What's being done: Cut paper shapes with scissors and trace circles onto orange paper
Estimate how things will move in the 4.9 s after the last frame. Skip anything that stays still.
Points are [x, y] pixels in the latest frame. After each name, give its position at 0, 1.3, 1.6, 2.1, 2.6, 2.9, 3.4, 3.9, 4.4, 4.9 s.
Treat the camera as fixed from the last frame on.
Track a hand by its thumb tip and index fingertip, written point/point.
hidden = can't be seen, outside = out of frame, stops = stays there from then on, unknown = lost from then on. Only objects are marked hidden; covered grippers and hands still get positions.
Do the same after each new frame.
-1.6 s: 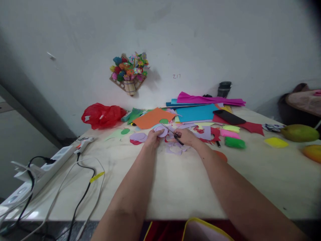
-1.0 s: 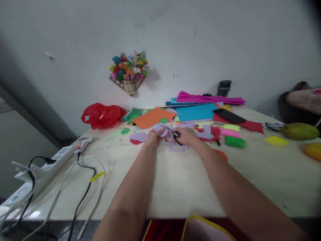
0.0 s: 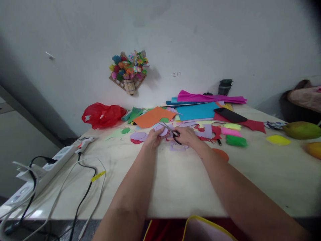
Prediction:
right hand: [170, 138]/[174, 132] [172, 133]/[175, 131] [175, 133]/[175, 131] [174, 135]/[176, 135] [173, 135]/[177, 139] [169, 135]/[174, 137] [168, 133]/[172, 137] stops

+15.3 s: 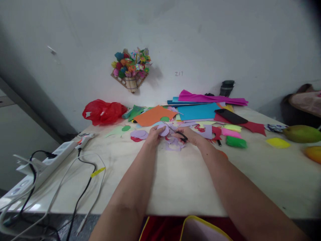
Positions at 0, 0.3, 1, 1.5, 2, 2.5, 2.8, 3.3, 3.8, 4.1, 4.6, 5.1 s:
black-handled scissors: [176, 132] [176, 132] [176, 132] [178, 129] [180, 123] [184, 122] [180, 126] [177, 130] [174, 131] [175, 131] [173, 131] [173, 132]
lilac paper circle: [163, 130] [163, 130] [163, 130] [164, 126] [167, 123] [172, 126] [171, 131] [165, 128] [163, 129] [163, 129] [160, 128] [160, 127]
left hand: [167, 127]/[166, 127] [167, 128]/[166, 127] [166, 128]/[166, 127] [162, 124]/[164, 124] [165, 123]/[167, 122] [172, 128]/[174, 126] [174, 130]/[173, 130] [169, 127]/[168, 126] [167, 128]/[167, 127] [167, 128]/[167, 127] [164, 126]/[164, 125] [163, 126]/[163, 124]
right hand: [173, 136]/[178, 138] [172, 137]/[178, 138] [173, 137]/[179, 137] [175, 132]/[178, 135] [174, 128]/[177, 124] [177, 125]/[180, 121] [175, 131]/[177, 125] [174, 134]/[176, 135] [172, 135]/[176, 137] [173, 136]/[176, 137] [169, 134]/[173, 137] [167, 136]/[170, 135]

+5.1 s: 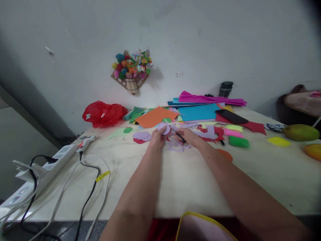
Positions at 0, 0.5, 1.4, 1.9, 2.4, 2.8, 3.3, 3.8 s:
black-handled scissors: [177, 133] [183, 126] [178, 132] [175, 131] [175, 132] [178, 133] stops
right hand: [172, 137]/[174, 136] [178, 130]/[179, 127] [173, 136]/[175, 134] [172, 137]/[175, 132] [172, 135]/[175, 131] [173, 137]/[175, 135] [176, 135]/[179, 137] [175, 135]/[179, 136]

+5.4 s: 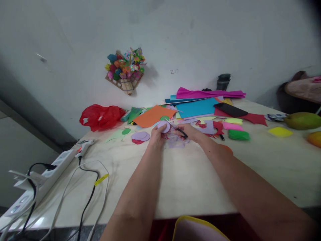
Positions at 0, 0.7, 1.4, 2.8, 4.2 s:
black-handled scissors: hidden [177, 129] [177, 130] [187, 121] [170, 126]
lilac paper circle: [164, 127] [163, 127] [163, 127] hidden [143, 135]
left hand: [167, 125]/[165, 122] [167, 124]/[166, 123] [167, 125]/[165, 123] [144, 128]/[143, 127] [172, 123]/[172, 128]

